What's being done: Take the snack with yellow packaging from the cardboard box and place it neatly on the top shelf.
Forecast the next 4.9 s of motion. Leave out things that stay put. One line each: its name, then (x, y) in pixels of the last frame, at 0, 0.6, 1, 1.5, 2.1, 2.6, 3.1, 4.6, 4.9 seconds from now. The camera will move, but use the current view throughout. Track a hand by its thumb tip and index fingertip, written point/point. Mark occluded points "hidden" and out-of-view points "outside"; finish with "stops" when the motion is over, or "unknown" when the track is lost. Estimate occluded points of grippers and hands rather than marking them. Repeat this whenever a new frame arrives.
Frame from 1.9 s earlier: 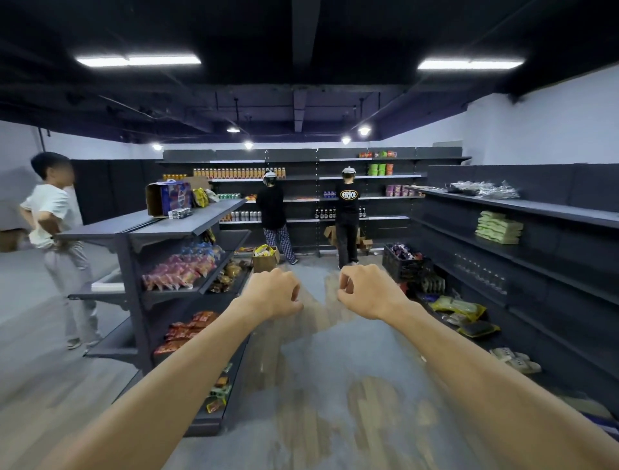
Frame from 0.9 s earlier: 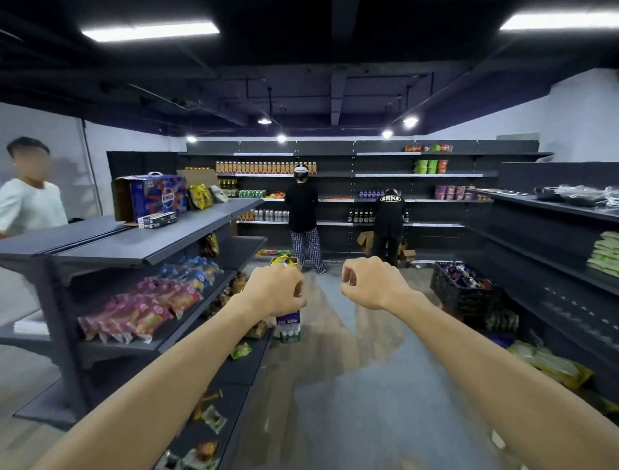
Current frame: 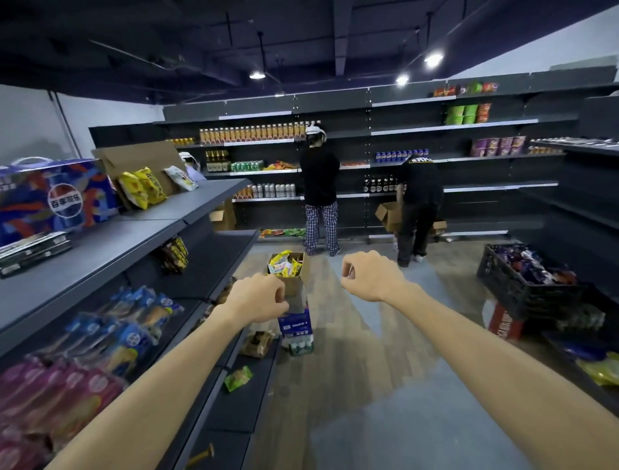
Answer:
left hand: (288, 301)/(279, 304) (279, 263)/(274, 265) (281, 250)/(277, 251) (292, 249)/(289, 251) (279, 256)/(277, 257) (282, 268)/(279, 267) (278, 273)/(279, 272) (285, 267)/(275, 264) (286, 268)/(277, 262)
right hand: (345, 277)/(346, 278) (300, 261)/(304, 262) (298, 245)/(299, 247) (308, 247)/(308, 247) (296, 254)/(299, 255) (292, 259)/(295, 260) (288, 268)/(290, 264) (286, 265)/(290, 256) (289, 262)/(292, 255)

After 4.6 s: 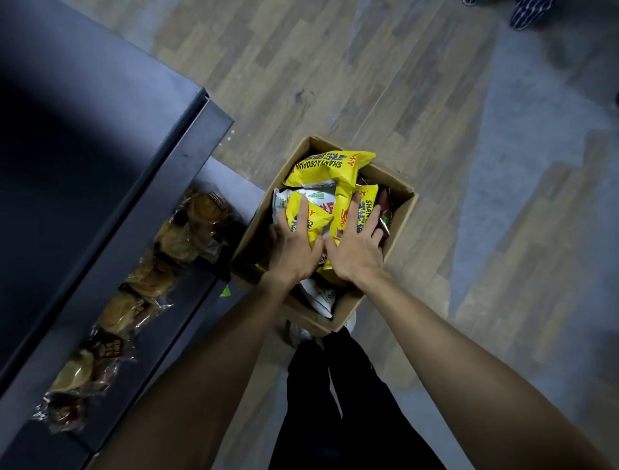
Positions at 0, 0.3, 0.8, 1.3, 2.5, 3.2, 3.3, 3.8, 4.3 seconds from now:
yellow snack bag: (306, 223) (309, 234) (280, 264) outside hidden hidden hidden hidden hidden
yellow snack bag: (353, 218) (357, 221) (353, 233) (176, 420) hidden hidden hidden hidden hidden
left hand: (324, 236)/(300, 199) (319, 258)/(303, 211) (301, 276)/(259, 234) outside unknown
right hand: (328, 233)/(362, 195) (341, 236)/(369, 201) (334, 261)/(358, 208) (184, 462)/(153, 391) unknown

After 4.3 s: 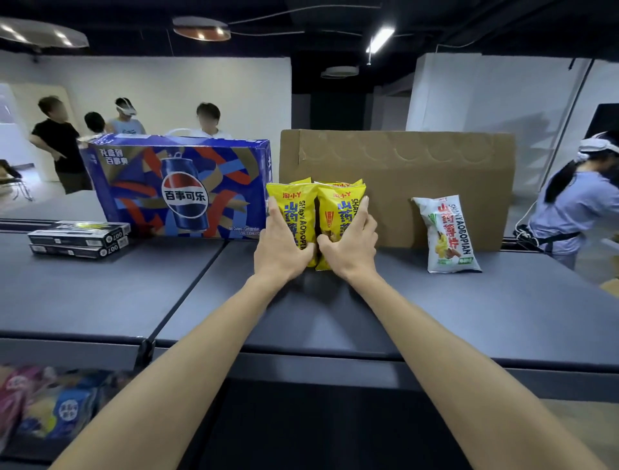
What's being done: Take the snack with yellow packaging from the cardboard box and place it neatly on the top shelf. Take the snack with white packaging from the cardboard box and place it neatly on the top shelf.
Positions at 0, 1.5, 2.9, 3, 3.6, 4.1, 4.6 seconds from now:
left hand: (314, 242)/(272, 197) (304, 241)/(274, 195) outside/(523, 461) outside outside outside outside
right hand: (322, 235)/(367, 197) (334, 254)/(341, 202) outside outside outside outside outside

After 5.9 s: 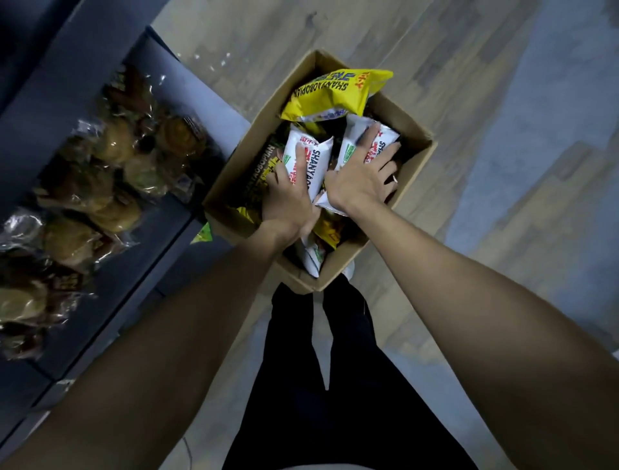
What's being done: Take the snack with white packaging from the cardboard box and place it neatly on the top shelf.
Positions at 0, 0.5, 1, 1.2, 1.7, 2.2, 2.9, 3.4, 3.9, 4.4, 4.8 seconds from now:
white snack bag: (307, 167) (292, 189) (212, 267) (149, 366) hidden hidden hidden hidden hidden hidden hidden
white snack bag: (360, 160) (348, 172) (283, 231) (229, 305) hidden hidden hidden hidden hidden hidden hidden
left hand: (312, 204)/(292, 155) (300, 205)/(278, 160) (219, 282)/(156, 231) (162, 385)/(62, 359) unknown
right hand: (334, 168)/(378, 129) (336, 179)/(361, 129) (273, 259)/(270, 192) (219, 343)/(204, 275) unknown

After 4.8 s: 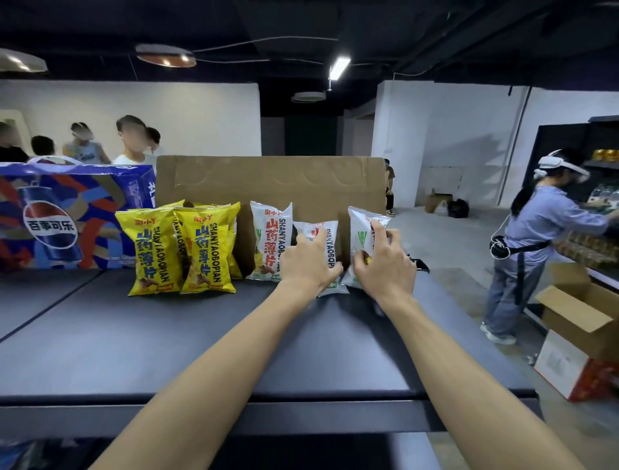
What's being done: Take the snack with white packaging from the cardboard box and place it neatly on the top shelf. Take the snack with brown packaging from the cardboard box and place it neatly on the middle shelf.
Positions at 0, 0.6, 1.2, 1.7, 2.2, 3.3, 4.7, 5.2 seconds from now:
white snack bag: (366, 245) (363, 245) (357, 235) (269, 243) (271, 247) stops
white snack bag: (320, 255) (317, 239) stops
left hand: (340, 261)/(321, 231) (332, 253)/(307, 214) (312, 253)/(302, 225) (226, 235)/(225, 217) (229, 250)/(226, 235) (395, 367)/(380, 353) outside outside
right hand: (360, 251)/(374, 222) (357, 251)/(372, 223) (347, 236)/(362, 209) (268, 254)/(275, 221) (249, 254)/(281, 217) (452, 361)/(461, 365) outside outside

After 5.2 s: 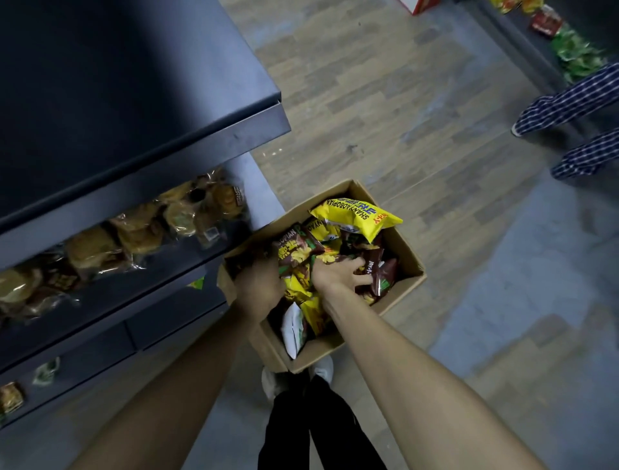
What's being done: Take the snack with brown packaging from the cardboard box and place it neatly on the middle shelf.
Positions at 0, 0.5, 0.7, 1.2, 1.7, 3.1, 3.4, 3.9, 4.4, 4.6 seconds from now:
brown snack bag: (287, 251) (288, 247) (295, 260) (299, 291) (296, 276) (262, 303) (162, 398) hidden hidden hidden
brown snack bag: (340, 266) (344, 270) (342, 281) (343, 269) (335, 270) (321, 277) (264, 330) hidden hidden outside
left hand: (278, 287)/(271, 249) (274, 267)/(269, 239) (273, 268)/(279, 251) (280, 286)/(294, 267) (306, 274)/(286, 247) (275, 295)/(245, 266) (186, 374)/(150, 330) unknown
right hand: (318, 262)/(358, 262) (329, 268)/(366, 261) (334, 286)/(362, 270) (357, 291)/(353, 260) (321, 282)/(339, 249) (310, 286)/(318, 250) (257, 341)/(264, 292) unknown

